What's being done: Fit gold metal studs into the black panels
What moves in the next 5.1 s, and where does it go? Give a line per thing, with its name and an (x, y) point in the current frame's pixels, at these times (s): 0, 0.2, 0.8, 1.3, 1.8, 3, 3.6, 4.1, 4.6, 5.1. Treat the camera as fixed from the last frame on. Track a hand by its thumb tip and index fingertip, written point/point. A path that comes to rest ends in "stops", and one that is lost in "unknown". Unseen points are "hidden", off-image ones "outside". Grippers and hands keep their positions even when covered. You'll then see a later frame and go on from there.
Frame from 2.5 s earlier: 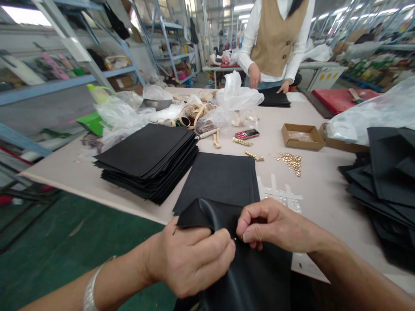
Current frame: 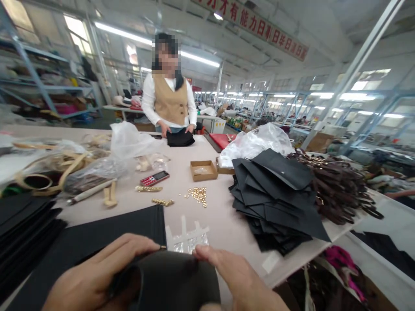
black panel: (174, 281) (190, 248) (223, 178) stops
black panel: (97, 249) (97, 249) (97, 249) (97, 249) (97, 249) outside outside outside (130, 282) (98, 242)
gold stud: hidden hidden hidden hidden hidden (126, 272) (113, 291) (111, 294) hidden hidden
right hand: outside/(200, 249) (212, 306)/(209, 240) unknown

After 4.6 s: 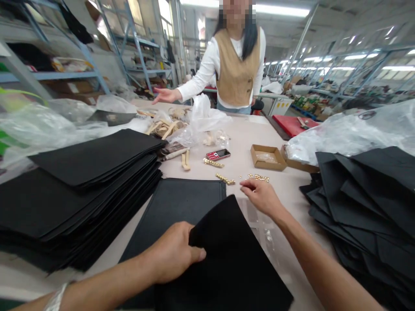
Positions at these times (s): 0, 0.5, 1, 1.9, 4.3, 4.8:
black panel: (227, 263) (232, 232) (205, 285) outside (316, 167) (316, 167)
left hand: (205, 256)/(203, 258) (194, 239)/(207, 237) (190, 289)/(202, 278) outside unknown
right hand: (241, 189)/(237, 187) (237, 176)/(239, 174) unknown

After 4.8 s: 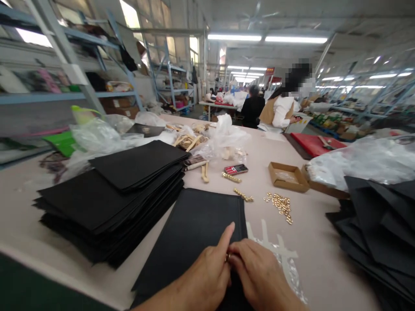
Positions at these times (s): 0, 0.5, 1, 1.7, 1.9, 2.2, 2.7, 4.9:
black panel: (195, 235) (195, 235) (195, 235) (211, 250) (217, 277) (224, 301) (224, 298) (257, 280)
gold stud: hidden hidden hidden (247, 227) (239, 235) (228, 245) (228, 258) hidden
left hand: (228, 263)/(233, 223) (231, 251)/(242, 231) (214, 206)/(217, 194) (212, 201)/(209, 195) (218, 215)/(217, 208) (221, 247)/(219, 234) (217, 254)/(215, 248) (235, 291)/(243, 285)
right hand: (237, 258)/(228, 260) (236, 248)/(235, 256) (245, 231)/(239, 230) (248, 227)/(247, 228) (242, 235)/(239, 231) (229, 244)/(228, 245) (231, 256)/(231, 260) (264, 198)/(266, 194)

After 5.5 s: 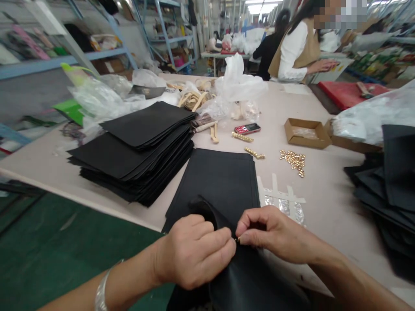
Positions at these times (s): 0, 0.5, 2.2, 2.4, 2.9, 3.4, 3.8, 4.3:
black panel: (237, 272) (250, 308) outside stops
black panel: (217, 183) (217, 183) (217, 183) (217, 183) (217, 183) (217, 183) (229, 221) (236, 239)
gold stud cap: (238, 238) (238, 258) hidden hidden hidden hidden hidden hidden
gold stud: hidden hidden hidden hidden hidden (252, 185) (239, 192) (229, 203)
left hand: (227, 251)/(236, 242) (231, 276)/(240, 264) (254, 200)/(250, 170) (249, 209)/(244, 175) (221, 192)/(229, 176) (215, 170)/(216, 155) (225, 177)/(225, 169) (223, 208)/(225, 200)
right hand: (239, 241)/(240, 244) (242, 262)/(242, 259) (375, 184)/(366, 171) (275, 209)/(265, 192) (247, 196)/(246, 194) (253, 186)/(252, 183) (241, 191)/(239, 190) (234, 203)/(230, 204)

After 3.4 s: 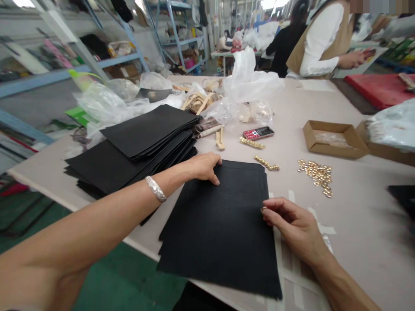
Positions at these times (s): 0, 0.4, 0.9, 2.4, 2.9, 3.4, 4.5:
black panel: (222, 225) (233, 259) (245, 284) hidden (278, 277) (261, 306) outside
gold stud: (263, 209) (246, 219) (233, 233) hidden hidden hidden hidden
left hand: (219, 184)/(221, 165) (230, 195)/(230, 183) (226, 240)/(229, 224) unknown
right hand: (265, 212)/(264, 206) (249, 220)/(246, 217) (240, 233)/(235, 234) (334, 198)/(329, 192) (315, 185)/(316, 180) (302, 192)/(302, 195) outside

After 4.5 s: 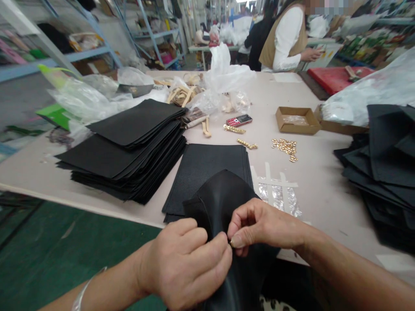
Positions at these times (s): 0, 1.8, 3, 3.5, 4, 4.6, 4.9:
black panel: (233, 238) (406, 141) stops
black panel: (207, 171) (207, 171) (207, 171) (207, 171) (212, 189) (232, 222) (238, 220)
handful of gold studs: hidden (238, 188) (224, 199) hidden hidden hidden hidden
left hand: (221, 266)/(232, 252) (253, 188)/(247, 157) (233, 203)/(235, 180) (205, 153)/(207, 141) (207, 156)/(209, 143) (221, 185)/(218, 177) (219, 192)/(219, 187)
right hand: (233, 247)/(232, 243) outside (230, 203)/(229, 210) (246, 176)/(243, 176) (247, 174)/(246, 175) (232, 185)/(229, 186) (230, 189)/(227, 189)

